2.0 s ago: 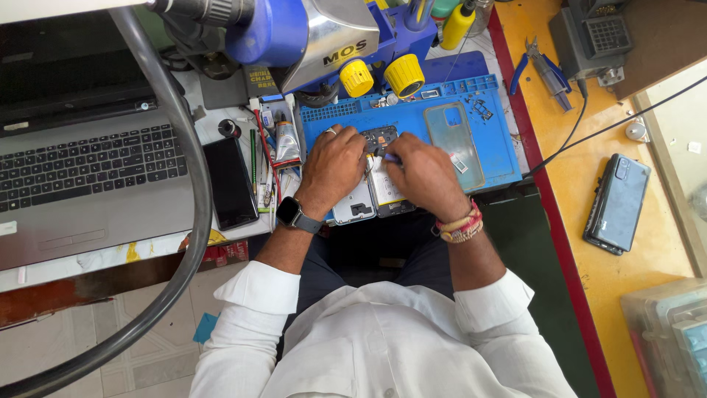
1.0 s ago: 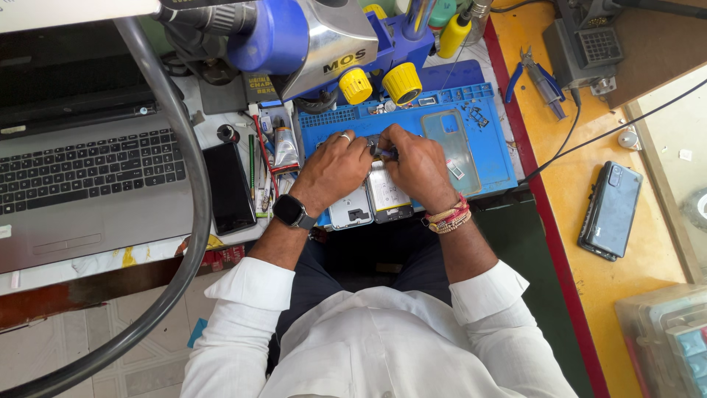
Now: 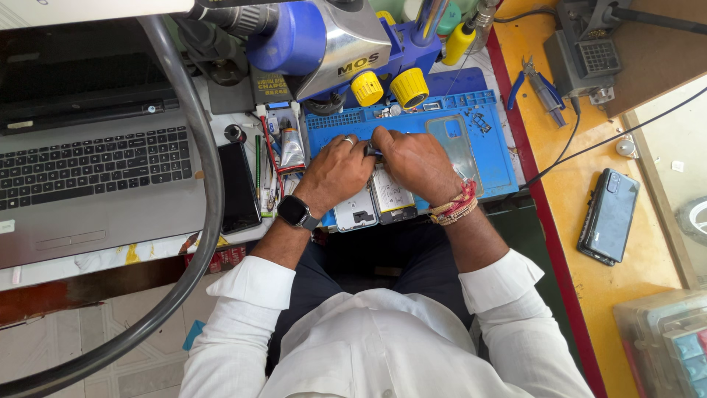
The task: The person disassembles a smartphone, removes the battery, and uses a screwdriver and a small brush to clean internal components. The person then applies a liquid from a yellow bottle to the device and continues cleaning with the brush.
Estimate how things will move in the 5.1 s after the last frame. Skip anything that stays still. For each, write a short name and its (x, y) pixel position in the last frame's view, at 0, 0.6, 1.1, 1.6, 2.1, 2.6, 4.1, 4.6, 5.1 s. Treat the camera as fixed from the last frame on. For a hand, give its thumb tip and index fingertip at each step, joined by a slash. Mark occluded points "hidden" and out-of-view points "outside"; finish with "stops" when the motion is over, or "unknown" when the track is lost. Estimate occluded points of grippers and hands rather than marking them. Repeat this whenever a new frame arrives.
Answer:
blue precision screwdriver: (374, 151) (381, 157) (391, 172) (363, 204) (387, 174) (389, 177) (411, 189) (399, 206) (397, 208)
opened phone body with white battery: (390, 186) (390, 187) (388, 186) (385, 168) (388, 184) (388, 186) (385, 175) stops
silver phone back frame: (353, 205) (354, 205) (353, 194) (346, 176) (353, 198) (352, 200) (349, 183) stops
left hand: (363, 162)/(360, 162) (363, 162)/(358, 167) (354, 173)/(351, 173) (349, 191)/(349, 184) (374, 151)/(371, 147) (369, 148)/(367, 148) (344, 185)/(350, 178) (376, 156)/(374, 154) (373, 156)/(370, 156)
right hand: (383, 151)/(384, 142) (386, 164)/(389, 147) (392, 178)/(391, 164) (372, 204)/(363, 190) (394, 176)/(383, 149) (393, 174)/(382, 146) (409, 189)/(410, 163) (391, 206)/(402, 176) (392, 207)/(401, 176)

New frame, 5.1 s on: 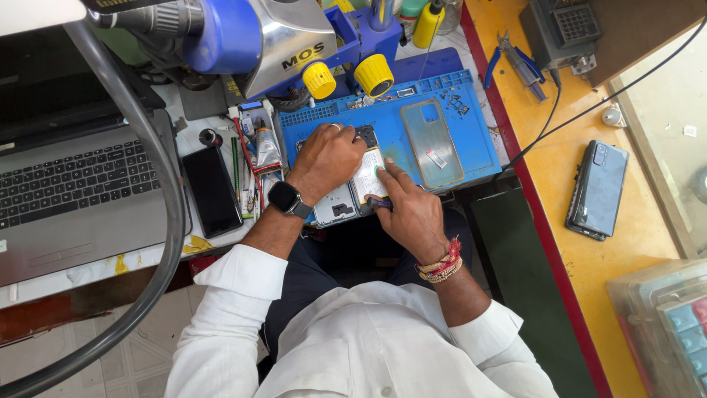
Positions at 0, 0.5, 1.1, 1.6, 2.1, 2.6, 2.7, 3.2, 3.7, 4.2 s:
blue precision screwdriver: (379, 202) (380, 204) (400, 224) (386, 158) (362, 146) (357, 139) (358, 138) (387, 140) (368, 151) (361, 160)
black motherboard cover: (366, 136) (356, 119) hidden hidden hidden hidden hidden hidden hidden hidden
left hand: (352, 152)/(349, 152) (345, 127)/(339, 133) (323, 178)/(321, 169) (344, 230)/(333, 204) (338, 232)/(326, 211) (335, 229)/(325, 210) (334, 229)/(326, 211) (321, 223)/(320, 218) (335, 225)/(330, 216) (338, 221)/(327, 209)
right hand: (374, 202)/(380, 170) (376, 204)/(381, 171) (394, 213)/(396, 190) (377, 163)/(384, 158) (359, 151)/(359, 144) (355, 149)/(359, 142) (357, 146)/(359, 141) (379, 144)/(382, 133) (376, 153)/(367, 144) (373, 157)/(364, 151)

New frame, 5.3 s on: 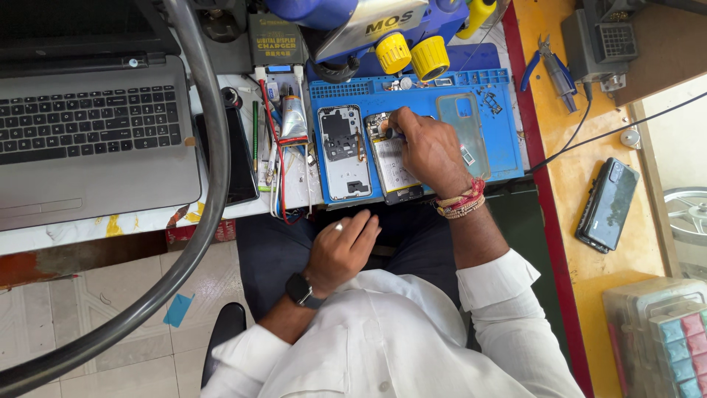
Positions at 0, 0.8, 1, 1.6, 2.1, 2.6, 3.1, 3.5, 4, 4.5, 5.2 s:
blue precision screwdriver: (395, 130) (422, 177) (421, 179) (392, 211) (393, 196) (426, 166) (412, 186) (450, 174) (472, 167) (464, 165) (449, 163)
opened phone body with white battery: (392, 160) (392, 142) (392, 140) (392, 136) (388, 133) (396, 134) (400, 129) stops
left hand: (378, 230)/(373, 217) (396, 196)/(383, 208) (385, 228)/(370, 230) (315, 266)/(289, 243) (312, 262)/(287, 244) stops
right hand: (406, 133)/(395, 124) (410, 184)/(420, 167) (408, 182)/(418, 167) (373, 212)/(388, 162) (374, 197)/(394, 149) (417, 155)/(422, 151) (390, 183)/(421, 144) (429, 168)/(443, 166) (456, 169)/(498, 145) (453, 165)/(483, 141) (433, 162)/(454, 145)

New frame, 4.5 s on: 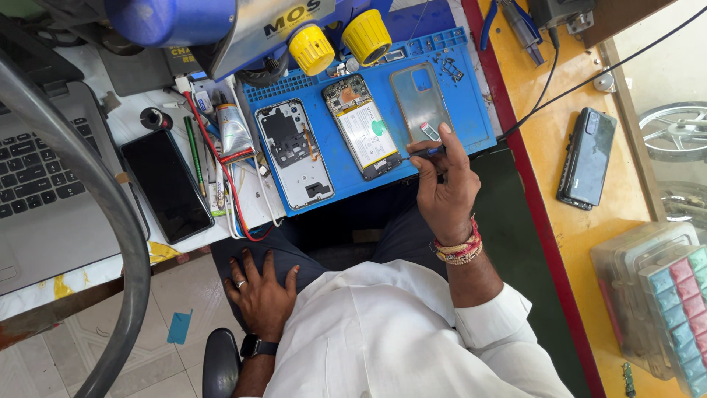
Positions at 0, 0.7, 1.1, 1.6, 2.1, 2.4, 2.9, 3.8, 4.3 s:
blue precision screwdriver: (429, 153) (411, 154) (404, 156) (407, 159) (400, 153) (409, 151) (410, 157) stops
left hand: (294, 267)/(267, 253) (293, 268)/(266, 253) (294, 267)/(267, 253) (296, 268)/(268, 252) (302, 267)/(271, 253) (305, 269)/(274, 255) (297, 266)/(273, 255) (317, 214)/(284, 175) (318, 203)/(285, 165)
right hand: (418, 153)/(444, 125) (395, 155)/(412, 136) (388, 163)/(405, 134) (394, 154)/(400, 140) (401, 149)/(403, 131) (404, 151)/(401, 134) (391, 156)/(397, 139) (398, 162)/(407, 143) (398, 165)/(410, 143)

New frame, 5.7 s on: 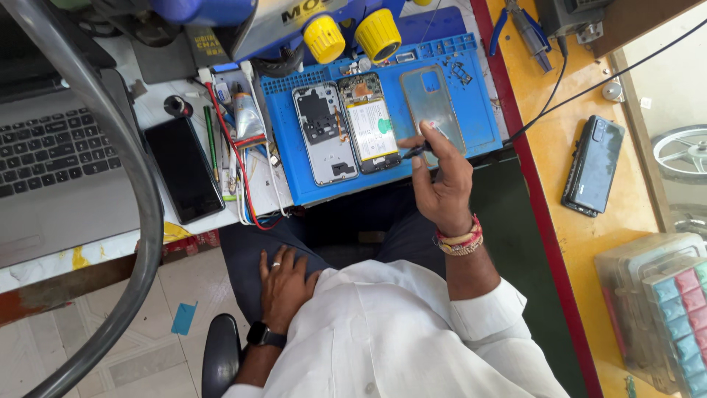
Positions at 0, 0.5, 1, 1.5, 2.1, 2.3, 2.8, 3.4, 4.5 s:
blue precision screwdriver: (416, 150) (413, 147) (425, 140) (442, 144) (349, 221) (363, 215) (424, 211) (438, 190) (425, 147)
left hand: (316, 273)/(303, 258) (309, 261)/(325, 233) (361, 191)/(352, 174) (335, 161)/(328, 163) (326, 170)/(325, 157) (327, 168)/(324, 159) (320, 175)/(328, 166) (291, 226)/(289, 226) (292, 266)/(272, 252)
right hand: (414, 156)/(424, 126) (403, 150)/(417, 121) (411, 148)/(445, 111) (427, 149)/(473, 115) (357, 211)/(332, 175) (375, 201)/(355, 174) (412, 184)/(419, 178) (410, 178)/(428, 170) (412, 148)/(435, 123)

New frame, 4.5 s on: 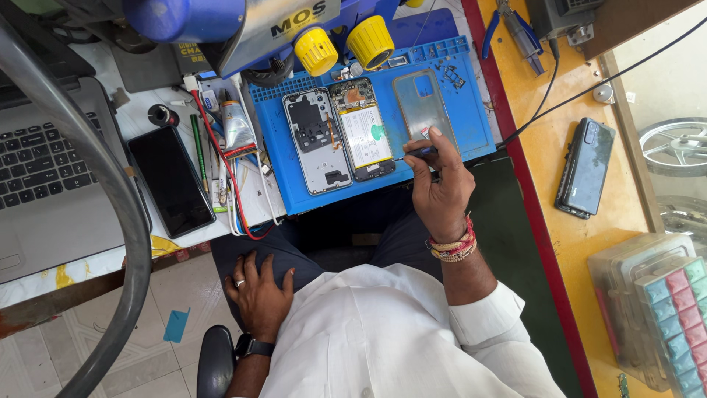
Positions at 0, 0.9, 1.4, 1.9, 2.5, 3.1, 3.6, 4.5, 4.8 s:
blue precision screwdriver: (422, 153) (411, 149) (409, 150) (406, 148) (407, 151) (407, 146) (405, 145) (418, 142) (394, 154)
left hand: (289, 271)/(268, 257) (291, 270)/(268, 256) (282, 267)/(269, 257) (267, 278)/(270, 261) (278, 266)/(272, 261) stops
right hand: (409, 153)/(432, 129) (408, 150)/(409, 130) (395, 151)/(403, 128) (400, 148)/(401, 129) (395, 154)/(406, 128) (394, 149)/(401, 121) (400, 146)/(409, 123) (412, 148)/(436, 118) (377, 160)/(408, 119)

